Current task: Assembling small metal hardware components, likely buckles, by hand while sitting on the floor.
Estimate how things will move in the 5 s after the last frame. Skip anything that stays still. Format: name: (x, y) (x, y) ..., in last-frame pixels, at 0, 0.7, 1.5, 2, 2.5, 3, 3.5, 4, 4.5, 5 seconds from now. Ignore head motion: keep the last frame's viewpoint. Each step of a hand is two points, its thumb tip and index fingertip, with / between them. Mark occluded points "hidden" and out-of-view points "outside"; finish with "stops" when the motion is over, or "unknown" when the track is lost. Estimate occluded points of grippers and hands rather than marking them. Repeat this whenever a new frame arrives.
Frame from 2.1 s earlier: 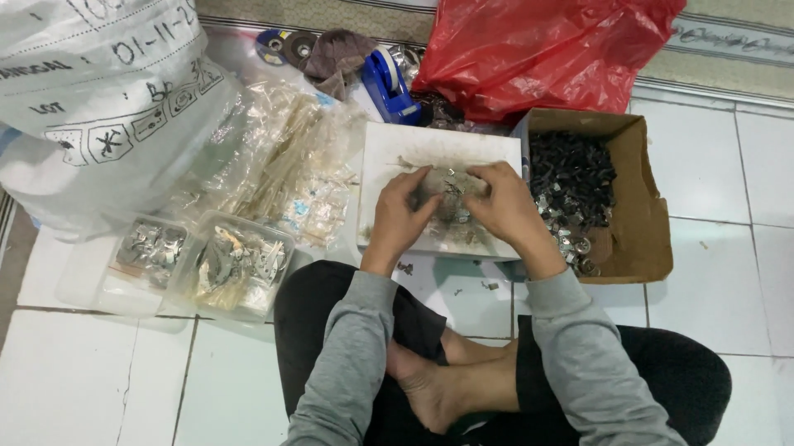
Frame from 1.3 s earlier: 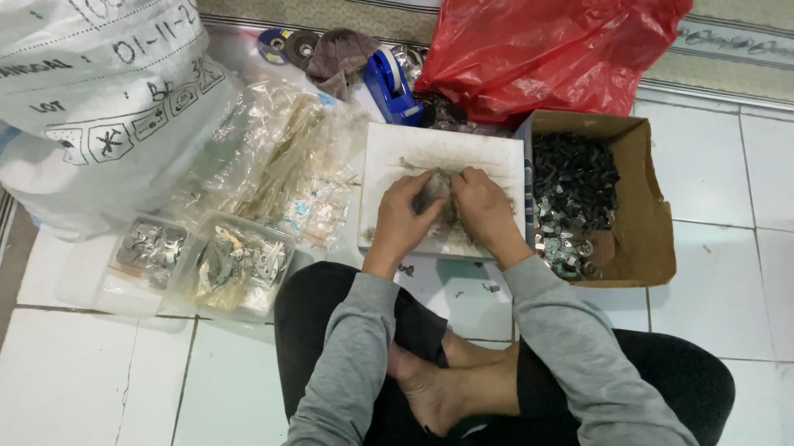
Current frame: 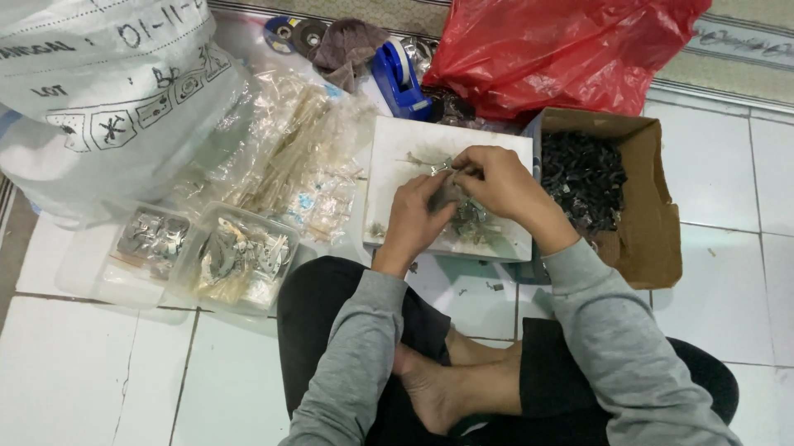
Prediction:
small clear plastic bag of metal parts: (444, 192) (454, 187) (450, 188) (445, 191) (430, 181) (442, 188) (442, 191) (445, 191) (447, 192) (441, 188)
left hand: (455, 207)/(453, 174) (453, 194)/(441, 165) (457, 203)/(451, 171) (455, 207)/(453, 175) (440, 187)/(427, 157) (447, 195)/(436, 167) (449, 201)/(443, 172) (450, 205)/(444, 175) (451, 207)/(449, 175) (452, 198)/(444, 169)
right hand: (461, 181)/(457, 168) (466, 221)/(480, 181) (482, 187)/(484, 177) (456, 189)/(459, 172) (437, 188)/(444, 161) (453, 211)/(461, 163) (464, 194)/(458, 180) (473, 184)/(475, 179) (464, 195)/(470, 195) (460, 175)/(455, 173)

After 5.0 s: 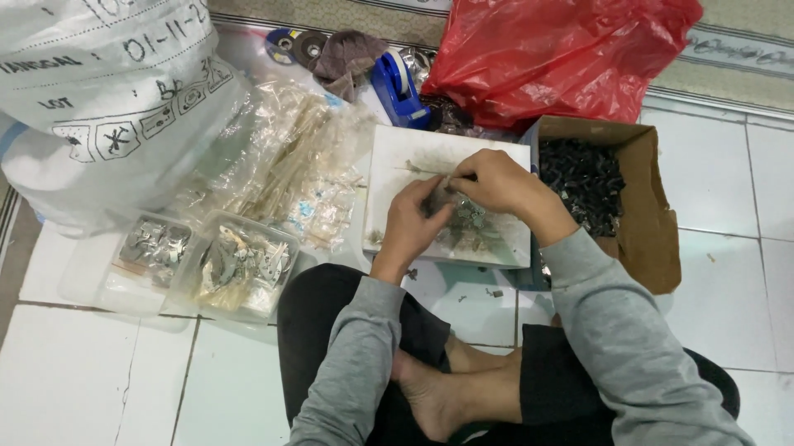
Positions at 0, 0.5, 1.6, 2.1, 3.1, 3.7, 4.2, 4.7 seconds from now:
right hand: (460, 184)/(455, 182) (450, 243)/(448, 233) (472, 208)/(473, 194) (483, 195)/(480, 183) (478, 233)/(485, 224) (473, 230)/(476, 213) (458, 217)/(472, 190) (470, 209)/(467, 203)

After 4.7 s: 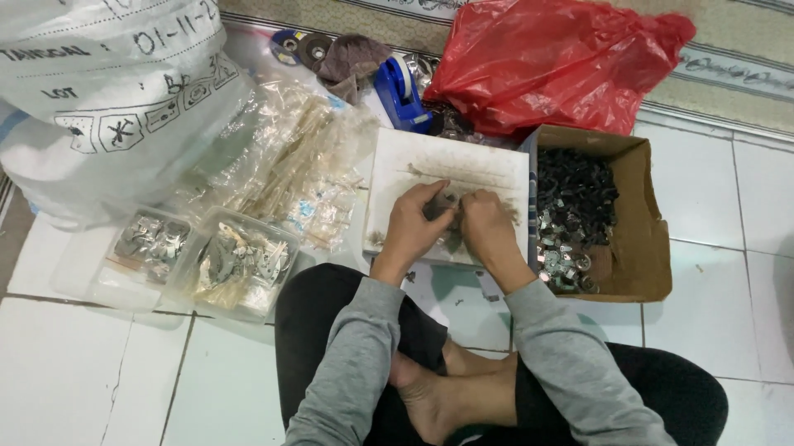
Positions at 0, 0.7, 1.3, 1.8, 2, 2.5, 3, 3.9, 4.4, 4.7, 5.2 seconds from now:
right hand: (469, 212)/(465, 206) (460, 182)/(458, 171) (467, 193)/(463, 179) (468, 220)/(465, 198) (463, 215)/(461, 202) (469, 195)/(466, 194) (458, 182)/(448, 184) (468, 205)/(469, 188) (469, 221)/(470, 210) (474, 209)/(473, 207) (460, 187)/(453, 178)

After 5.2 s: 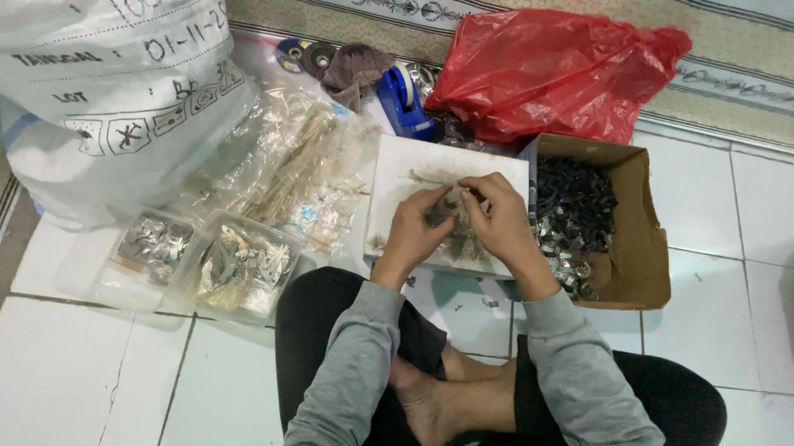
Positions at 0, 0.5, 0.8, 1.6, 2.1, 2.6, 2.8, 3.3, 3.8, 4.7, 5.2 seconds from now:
small clear plastic bag of metal parts: (443, 209) (458, 211) (461, 211) (446, 210) (446, 202) (448, 206) (447, 210) (446, 220) (449, 215) (445, 225) (443, 221)
left hand: (457, 220)/(449, 189) (463, 227)/(466, 205) (444, 207)/(441, 207) (428, 206)/(423, 212) (435, 204)/(431, 203) (431, 199)/(430, 203) (430, 205)/(429, 206) (434, 203)/(432, 201) (432, 204)/(429, 198) (439, 208)/(437, 207) (431, 210)/(429, 204)
right hand: (464, 192)/(458, 183) (480, 201)/(478, 182) (488, 194)/(486, 183) (461, 207)/(467, 195) (469, 186)/(465, 185) (456, 203)/(467, 189) (453, 215)/(462, 195) (432, 249)/(446, 210) (441, 236)/(462, 196) (451, 218)/(454, 216) (454, 218)/(455, 213)

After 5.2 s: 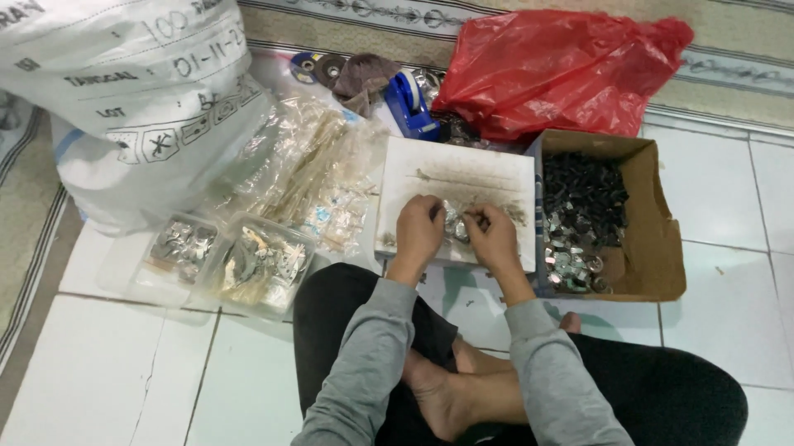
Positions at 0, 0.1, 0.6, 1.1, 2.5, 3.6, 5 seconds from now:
small clear plastic bag of metal parts: (455, 223) (457, 222) (404, 214) (163, 234) (221, 220) stops
left hand: (442, 213)/(441, 207) (443, 213)/(441, 206) (375, 212)/(378, 211) (132, 252)/(131, 247) (587, 271)/(594, 252) (562, 249)/(565, 247) (571, 241)/(571, 237)
right hand: (467, 220)/(469, 215) (470, 218)/(473, 214) (422, 201)/(428, 196) (173, 223)/(169, 202) (604, 290)/(602, 275) (581, 255)/(575, 249) (589, 250)/(583, 248)

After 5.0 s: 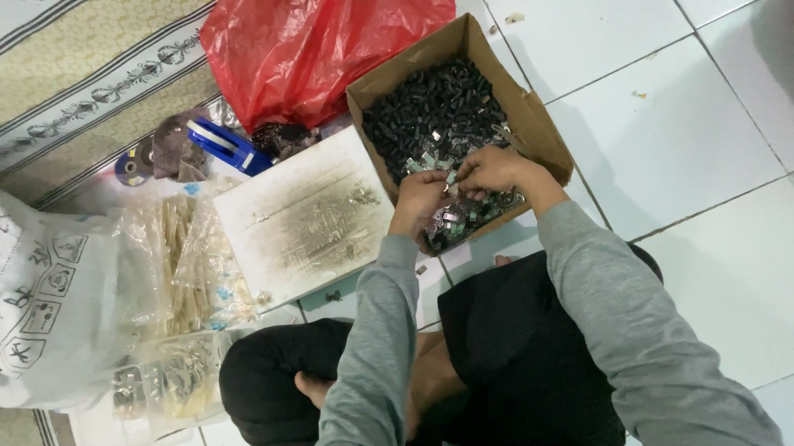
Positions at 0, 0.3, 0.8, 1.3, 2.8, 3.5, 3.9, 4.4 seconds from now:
bunch of small silver metal clips: (449, 183) (442, 174) (321, 213) (304, 222) stops
left hand: (444, 185)/(447, 176) (437, 174)/(437, 168) (300, 224)/(301, 214) (366, 194)/(366, 178) (414, 157)/(417, 159) (430, 142)/(437, 140) (440, 149)/(440, 146) (446, 151)/(449, 144)
right hand: (462, 187)/(463, 182) (445, 178)/(448, 168) (332, 221)/(318, 205) (466, 159)/(463, 141) (450, 163)/(443, 160) (452, 143)/(456, 148) stops

